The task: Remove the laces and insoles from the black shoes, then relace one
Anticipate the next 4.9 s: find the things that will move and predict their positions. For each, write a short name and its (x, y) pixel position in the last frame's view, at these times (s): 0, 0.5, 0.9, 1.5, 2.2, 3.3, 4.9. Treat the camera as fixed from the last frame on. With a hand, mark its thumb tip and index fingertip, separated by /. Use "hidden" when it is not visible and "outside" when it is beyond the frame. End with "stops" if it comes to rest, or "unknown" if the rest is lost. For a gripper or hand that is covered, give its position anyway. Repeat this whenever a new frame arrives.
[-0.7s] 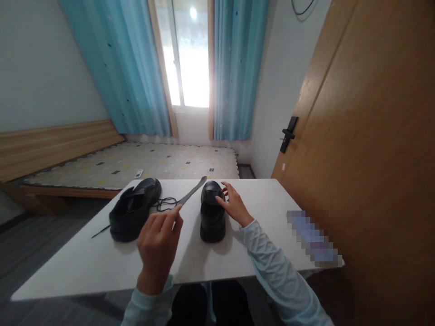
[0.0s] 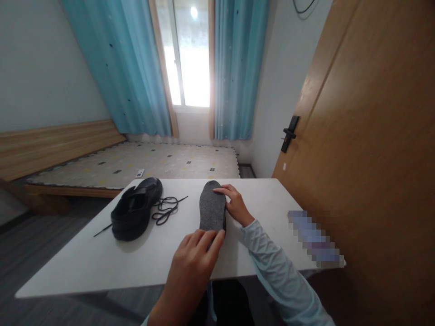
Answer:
dark gray insole: (212, 214) (212, 218) (211, 227) (213, 229) (215, 226) (216, 239) (214, 252)
black leather shoe: (215, 214) (215, 214) (215, 214) (215, 214) (215, 214) (215, 191) (211, 186)
left hand: (214, 244)/(223, 233) (214, 242)/(220, 227) (205, 188)/(210, 177) (205, 189)/(211, 183) (198, 186)/(205, 182) (203, 197)/(204, 198) (207, 202)/(212, 204)
right hand: (222, 198)/(213, 191) (221, 197)/(212, 189) (220, 199)/(210, 191) (223, 196)/(215, 195) (230, 197)/(225, 202) (214, 204)/(209, 206) (210, 202)/(208, 201)

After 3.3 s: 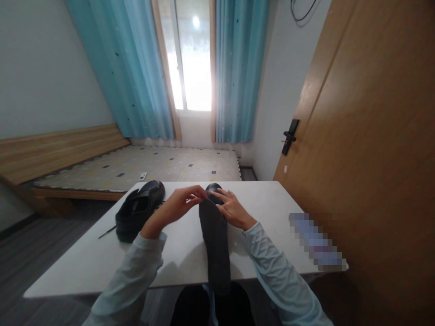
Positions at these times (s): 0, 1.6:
dark gray insole: (216, 241) (214, 254)
left hand: (203, 199)/(204, 200) (208, 205)/(212, 206)

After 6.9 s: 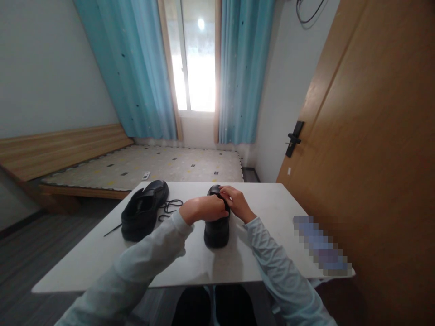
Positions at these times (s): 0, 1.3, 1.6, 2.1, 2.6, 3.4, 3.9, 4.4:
right hand: (222, 193)/(218, 195) (222, 194)/(218, 196) (222, 194)/(218, 195) (223, 194)/(218, 196) (222, 194)/(218, 195) (221, 196)/(218, 193) (222, 202)/(214, 201) (220, 206)/(215, 207)

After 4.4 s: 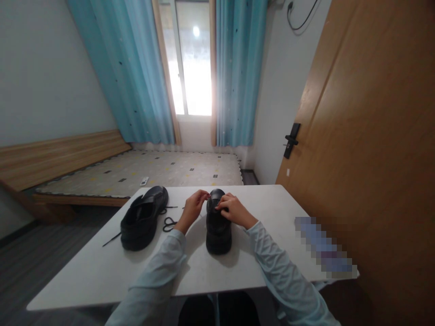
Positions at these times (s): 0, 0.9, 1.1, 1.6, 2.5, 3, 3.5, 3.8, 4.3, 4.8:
black shoelace: (171, 223) (168, 224) (167, 222) (167, 223) (169, 222) (171, 222) (175, 222) (177, 220) (198, 210) (199, 218)
left hand: (208, 195)/(209, 197) (209, 200)/(209, 201) (205, 199)/(205, 201) (207, 202)/(207, 204) (208, 202)/(207, 203) (211, 201)/(214, 200) (213, 200)/(215, 200) (212, 197)/(212, 200) (206, 188)/(207, 188) (223, 193)/(224, 194)
right hand: (221, 210)/(216, 212) (210, 203)/(212, 202) (213, 205)/(211, 201) (213, 205)/(210, 202) (213, 201)/(210, 202) (215, 199)/(214, 201) (220, 192)/(221, 193) (217, 192)/(222, 190) (228, 201)/(228, 196) (233, 202)/(230, 197)

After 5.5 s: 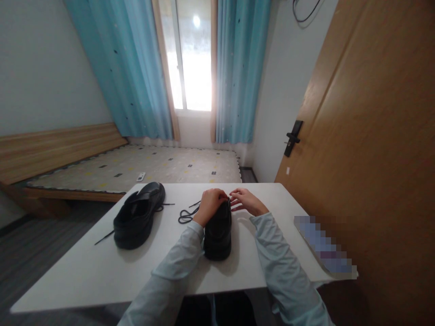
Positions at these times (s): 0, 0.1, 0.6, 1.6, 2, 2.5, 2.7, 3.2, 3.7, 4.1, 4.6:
black shoelace: (188, 216) (189, 216) (186, 215) (197, 209) (196, 206) (199, 205) (200, 206) (228, 200) (218, 193) stops
left hand: (226, 199)/(228, 199) (226, 198)/(228, 198) (223, 192)/(226, 192) (193, 210)/(190, 210) (191, 204)/(190, 200) (203, 186)/(202, 186) (204, 186)/(201, 186) (217, 200)/(216, 197) (216, 195)/(217, 193) stops
right hand: (230, 196)/(230, 196) (230, 199)/(230, 198) (228, 200)/(231, 201) (241, 186)/(242, 187) (246, 180)/(247, 183) (246, 175)/(248, 178) (228, 185)/(231, 187) (233, 181)/(238, 182) (217, 192)/(222, 189) (215, 195)/(218, 193) (214, 196)/(219, 192)

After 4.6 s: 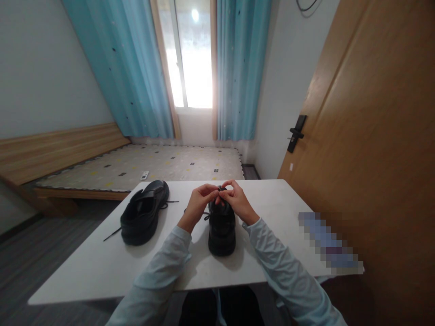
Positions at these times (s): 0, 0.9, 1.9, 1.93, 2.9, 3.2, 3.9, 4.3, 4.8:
black shoelace: (221, 190) (210, 202) (207, 200) (207, 200) (202, 210) (201, 203) (209, 175) (214, 168) (217, 169)
left hand: (220, 192)/(220, 192) (207, 182)/(207, 183) (199, 179)/(200, 180) (198, 179)/(200, 180) (180, 163)/(178, 165) (184, 147)/(180, 149) (210, 99)/(209, 99) (226, 88)/(223, 86) (231, 88)/(229, 88)
right hand: (219, 192)/(223, 188) (227, 193)/(226, 188) (238, 181)/(240, 183) (239, 181)/(240, 183) (236, 185)/(236, 186) (234, 184)/(236, 186) (230, 197)/(227, 191) (227, 191)/(225, 191) (222, 204)/(227, 180)

